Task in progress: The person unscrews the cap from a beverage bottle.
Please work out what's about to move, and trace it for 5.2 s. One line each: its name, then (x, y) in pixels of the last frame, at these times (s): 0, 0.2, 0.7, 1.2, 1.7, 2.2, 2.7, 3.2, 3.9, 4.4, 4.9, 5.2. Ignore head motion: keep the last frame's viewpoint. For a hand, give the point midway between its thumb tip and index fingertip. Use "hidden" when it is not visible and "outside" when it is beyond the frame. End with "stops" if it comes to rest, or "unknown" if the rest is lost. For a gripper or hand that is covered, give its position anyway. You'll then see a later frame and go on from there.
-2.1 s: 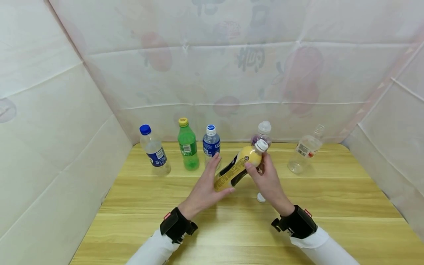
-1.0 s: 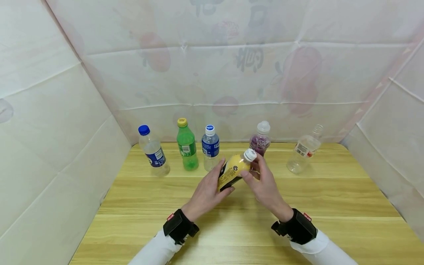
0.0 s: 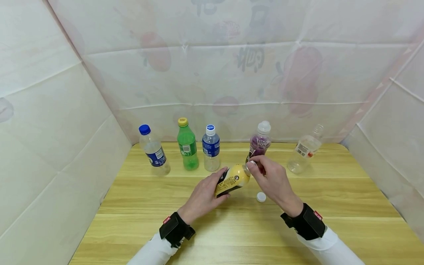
yellow bottle with black label: (231, 183) (231, 183) (232, 187) (232, 188) (230, 191) (231, 191) (230, 191) (231, 187) (230, 185) stops
left hand: (226, 183) (226, 184) (228, 187) (230, 189) (229, 191) (230, 192) (230, 193) (232, 190) (231, 187) stops

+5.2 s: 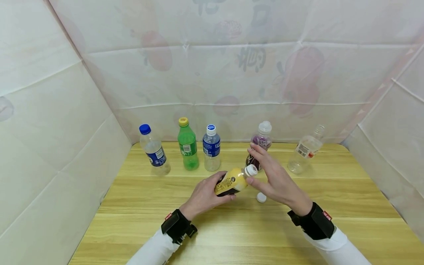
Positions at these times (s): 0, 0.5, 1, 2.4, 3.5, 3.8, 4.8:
small white bottle cap: (252, 170) (252, 171) (251, 170) (251, 170) (261, 167) (268, 173) (275, 194)
right hand: (245, 165) (246, 171) (245, 170) (244, 171) (258, 169) (264, 176) (272, 196)

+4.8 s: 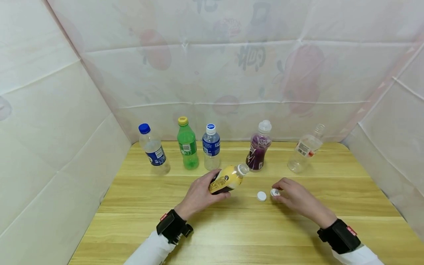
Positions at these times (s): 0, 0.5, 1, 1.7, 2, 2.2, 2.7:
yellow bottle with black label: (225, 181) (225, 181) (224, 182) (229, 180) (233, 179) (234, 179) (241, 177)
right hand: (272, 195) (273, 199) (272, 193) (248, 176) (239, 176) (238, 175) (246, 172)

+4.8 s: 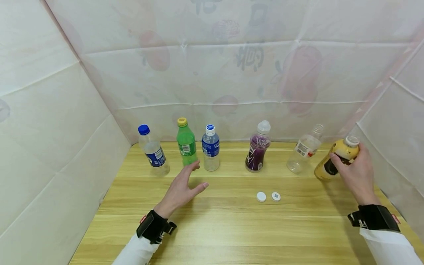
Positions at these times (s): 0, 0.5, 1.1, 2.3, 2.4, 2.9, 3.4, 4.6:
clear bottle with purple label: (257, 149) (257, 149) (257, 149) (257, 149) (257, 149) (257, 149) (258, 150) (249, 160)
translucent white sports cap: (264, 127) (264, 127) (264, 127) (264, 127) (264, 127) (264, 127) (264, 127) (264, 136)
left hand: (199, 173) (200, 173) (199, 174) (201, 174) (202, 174) (202, 176) (203, 177) (217, 179)
right hand: (344, 149) (343, 145) (345, 146) (311, 155) (303, 154) (270, 141) (263, 136) (253, 149)

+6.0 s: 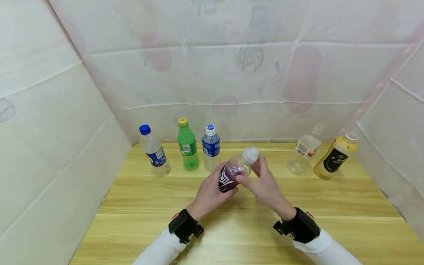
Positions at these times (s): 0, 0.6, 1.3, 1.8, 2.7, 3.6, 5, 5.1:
clear bottle with purple label: (234, 172) (233, 179) (233, 186) (233, 188) (232, 190) (231, 191) (230, 175) (230, 175)
translucent white sports cap: (250, 155) (254, 163) (256, 168) (257, 167) (258, 167) (258, 168) (252, 160) (252, 161)
left hand: (230, 177) (230, 182) (231, 189) (231, 191) (232, 192) (233, 195) (227, 177) (228, 177)
right hand: (242, 163) (247, 159) (250, 167) (250, 166) (253, 166) (250, 168) (246, 157) (245, 159)

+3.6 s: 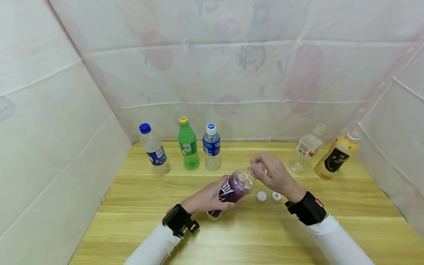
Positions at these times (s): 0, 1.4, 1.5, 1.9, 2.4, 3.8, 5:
clear bottle with purple label: (232, 191) (231, 175) stops
translucent white sports cap: (259, 167) (252, 160) (252, 160) (252, 161) (253, 162) stops
left hand: (233, 195) (228, 176) (228, 177) stops
right hand: (251, 167) (247, 156) (246, 158) (245, 161) (246, 163) (249, 157) (247, 166)

